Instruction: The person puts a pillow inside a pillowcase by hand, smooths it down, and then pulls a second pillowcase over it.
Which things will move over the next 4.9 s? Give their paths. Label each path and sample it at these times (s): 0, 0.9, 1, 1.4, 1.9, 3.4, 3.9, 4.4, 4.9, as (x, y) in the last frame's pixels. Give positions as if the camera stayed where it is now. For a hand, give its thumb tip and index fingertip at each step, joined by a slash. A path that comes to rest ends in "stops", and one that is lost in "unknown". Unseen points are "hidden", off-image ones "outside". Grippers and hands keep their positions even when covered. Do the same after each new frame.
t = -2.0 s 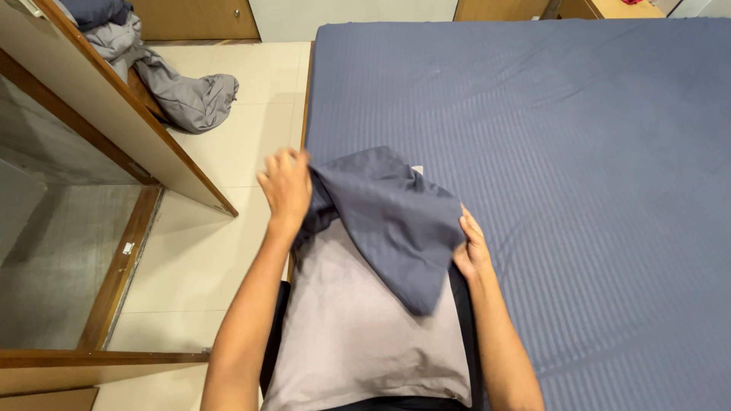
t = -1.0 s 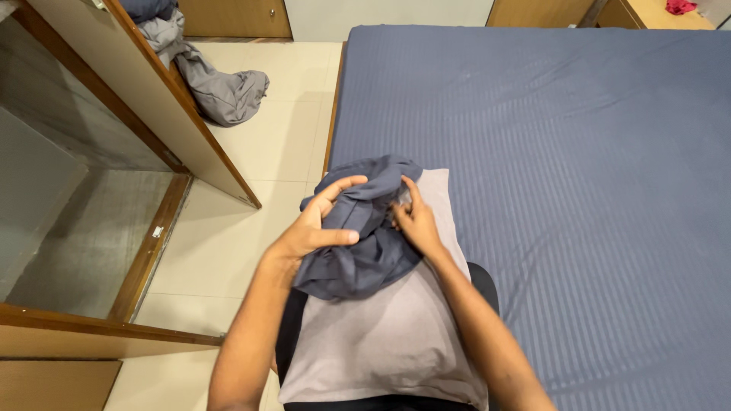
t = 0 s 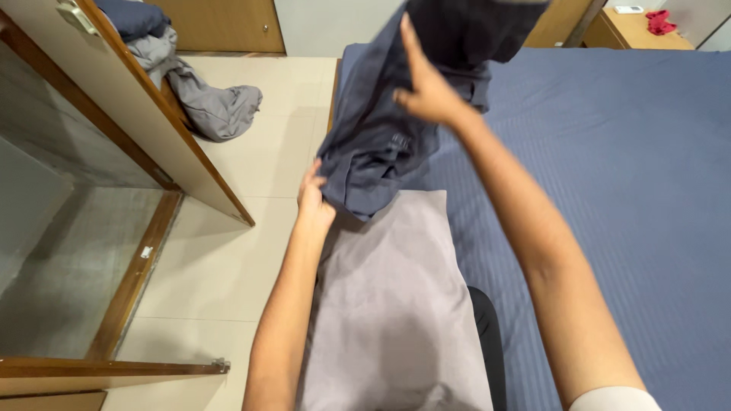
dark blue pillowcase with logo: (394, 103) (390, 184) (391, 188) (408, 176) (404, 159) (389, 130) (392, 127) (397, 125) (394, 130)
light grey pillow: (394, 311) (394, 311) (394, 311) (394, 311) (394, 311) (393, 291) (397, 282) (394, 286) (390, 291)
left hand: (326, 181)/(323, 159) (326, 224)/(328, 202) (322, 229)/(323, 208) (366, 227)/(360, 202) (357, 157)/(353, 150) (333, 176)/(330, 166) (348, 174)/(337, 184) (358, 187)/(350, 186) (361, 195)/(346, 186)
right hand: (402, 97)/(413, 33) (464, 162)/(466, 168) (435, 181)/(437, 180) (415, 198)/(416, 195) (453, 169)/(453, 154) (342, 191)/(362, 189) (367, 179)/(375, 175) (369, 185)/(378, 169) (387, 179)/(388, 171)

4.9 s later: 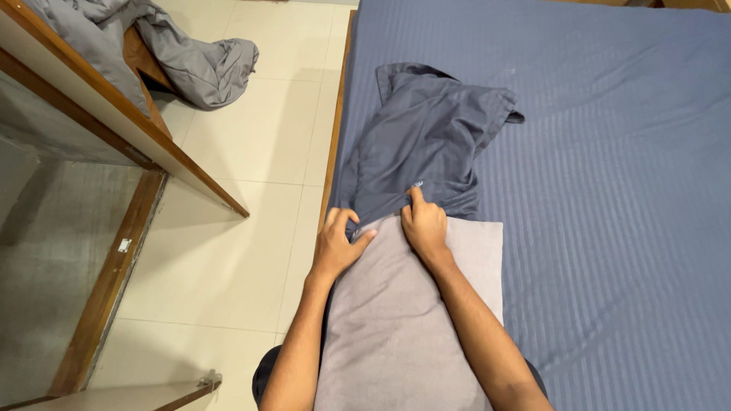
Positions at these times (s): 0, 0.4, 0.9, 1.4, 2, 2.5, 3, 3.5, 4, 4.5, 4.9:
dark blue pillowcase with logo: (420, 142) (417, 138) (421, 135) (421, 153) (422, 159) (427, 159) (439, 176) (427, 177) (428, 185) (423, 193) (420, 187)
light grey pillow: (402, 320) (405, 316) (403, 317) (409, 316) (401, 312) (394, 306) (399, 325) (399, 322) (410, 330) (406, 336) (407, 330)
left hand: (374, 232)/(354, 219) (369, 227)/(352, 214) (367, 225)/(357, 219) (347, 226)/(345, 220) (465, 242)/(450, 200) (436, 205)/(438, 204) (426, 254)/(429, 255) (312, 246)/(317, 239) (327, 274)/(327, 262) (324, 264)/(316, 254) (328, 264)/(331, 247)
right hand: (408, 205)/(409, 192) (446, 187)/(447, 184) (412, 201)/(411, 188) (496, 211)/(499, 205) (479, 208)/(474, 200) (473, 228)/(476, 223) (478, 265)/(484, 261) (478, 271)/(486, 268) (480, 265)/(482, 251) (475, 271)/(472, 266) (477, 259)/(477, 252)

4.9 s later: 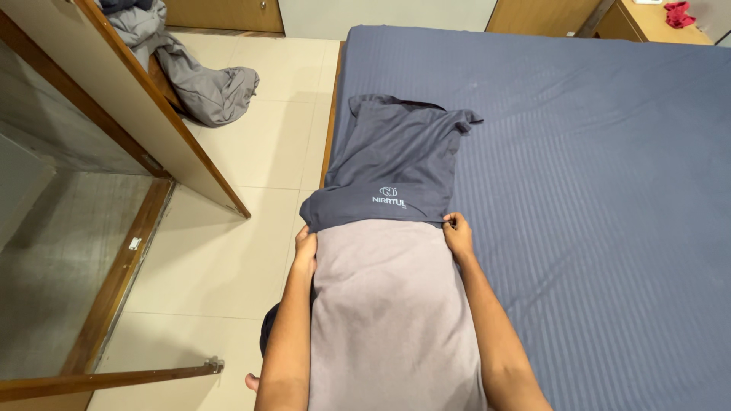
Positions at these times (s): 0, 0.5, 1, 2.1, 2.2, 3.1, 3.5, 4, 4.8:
dark blue pillowcase with logo: (394, 163) (397, 160) (392, 164) (389, 180) (393, 181) (398, 185) (396, 185) (395, 190) (393, 173)
light grey pillow: (391, 304) (396, 295) (390, 305) (384, 341) (384, 345) (390, 341) (394, 338) (392, 342) (386, 313)
left hand: (318, 231)/(321, 218) (333, 235)/(335, 234) (317, 251)/(306, 240) (348, 256)/(341, 251) (349, 256)/(339, 247) (324, 259)/(326, 250) (372, 253)/(370, 225) (354, 254)/(352, 240) (315, 231)/(311, 213)
right hand: (444, 223)/(444, 218) (463, 206)/(460, 201) (458, 224)/(457, 218) (384, 241)/(388, 234) (386, 246)/(392, 245) (435, 253)/(436, 245) (447, 239)/(450, 234) (445, 254)/(447, 251) (379, 195)/(382, 181)

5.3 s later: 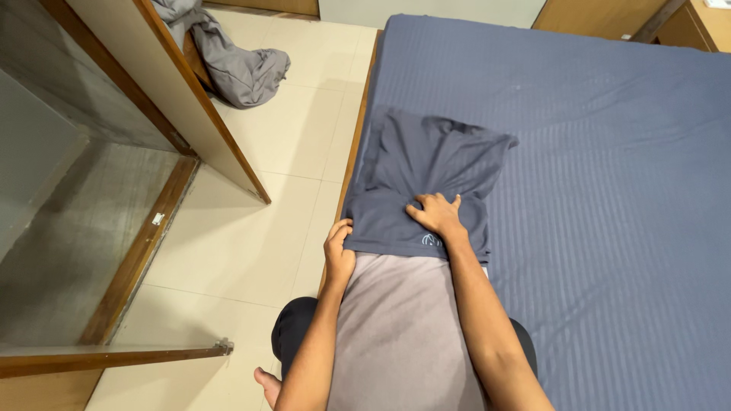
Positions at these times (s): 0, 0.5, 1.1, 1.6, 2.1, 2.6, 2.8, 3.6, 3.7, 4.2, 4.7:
dark blue pillowcase with logo: (426, 185) (425, 187) (424, 194) (421, 196) (421, 196) (422, 192) (421, 193) (425, 196) (424, 194) (422, 195) (412, 209)
light grey pillow: (405, 320) (404, 326) (409, 338) (409, 342) (410, 339) (412, 332) (410, 330) (408, 332) (407, 330) (408, 328) (396, 355)
left hand: (346, 239)/(350, 230) (349, 255)/(350, 231) (346, 243)/(340, 234) (348, 248)/(346, 238) (335, 235)/(337, 230) (337, 224)/(340, 224) (340, 227)/(338, 227) (342, 231)/(340, 221) (340, 231)/(339, 220) (342, 233)/(337, 224) (336, 274)/(331, 261)
right hand: (410, 208)/(416, 200) (401, 216)/(405, 198) (372, 244)/(368, 242) (373, 239)/(374, 237) (362, 254)/(364, 238) (363, 254)/(364, 232) (366, 246)/(367, 229) (373, 249)/(373, 238) (372, 250)/(373, 239) (373, 245)/(376, 235) (369, 267)/(381, 262)

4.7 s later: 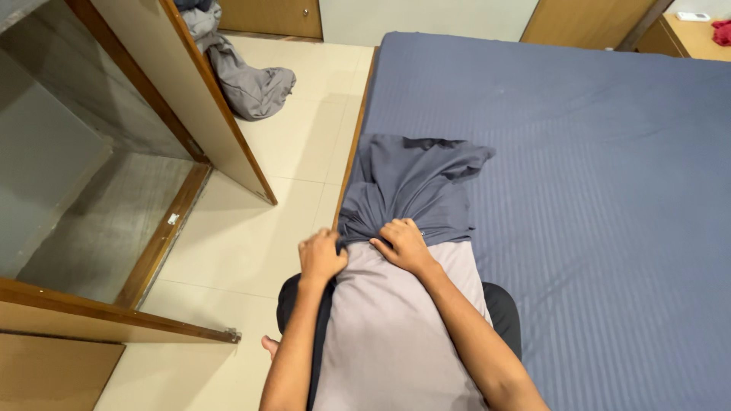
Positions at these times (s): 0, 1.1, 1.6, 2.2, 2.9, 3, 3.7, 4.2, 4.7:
dark blue pillowcase with logo: (411, 190) (409, 192) (415, 195) (416, 195) (415, 196) (417, 195) (414, 195) (414, 205) (407, 200)
light grey pillow: (397, 320) (403, 317) (405, 318) (408, 318) (407, 317) (407, 316) (406, 309) (409, 291) (410, 279)
left hand: (344, 248)/(339, 237) (418, 225)/(409, 205) (427, 232)/(419, 205) (421, 229)/(408, 204) (358, 204)/(342, 195) (352, 208)/(341, 206) (344, 217)/(343, 216) (358, 175)/(368, 188) (328, 159)/(320, 144)
right hand: (373, 239)/(384, 236) (442, 221)/(447, 223) (467, 229)/(470, 229) (457, 237)/(461, 231) (452, 226)/(461, 219) (456, 225)/(464, 220) (463, 226)/(468, 227) (478, 184)/(475, 198) (477, 171)/(488, 156)

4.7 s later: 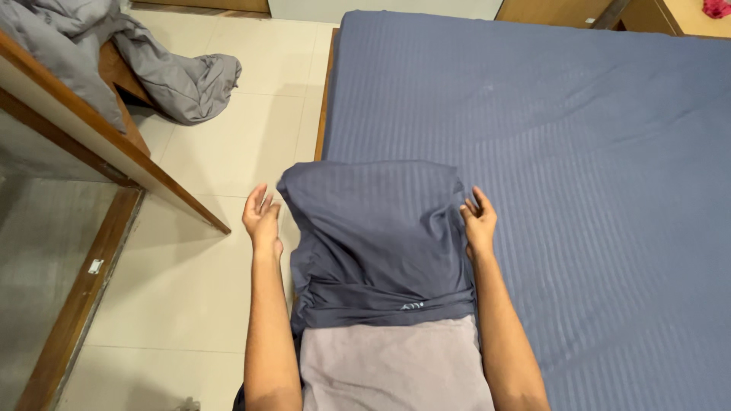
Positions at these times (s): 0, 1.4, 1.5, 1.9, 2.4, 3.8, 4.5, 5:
dark blue pillowcase with logo: (380, 242) (374, 221) (359, 209) (382, 244) (371, 244) (378, 280) (385, 293) (379, 300)
light grey pillow: (391, 348) (461, 409) outside outside (415, 402) outside outside outside
left hand: (275, 207)/(262, 187) (370, 312)/(352, 287) (368, 314)/(354, 292) (324, 318)/(326, 304) (346, 299)/(330, 267) (330, 346)/(327, 330) (317, 329)/(315, 319) (298, 333)/(299, 329)
right hand: (461, 207)/(473, 186) (421, 284)/(451, 215) (395, 278)/(412, 208) (357, 316)/(359, 281) (390, 279)/(384, 275) (485, 309)/(478, 287) (489, 382)/(477, 354) (481, 352)/(475, 330)

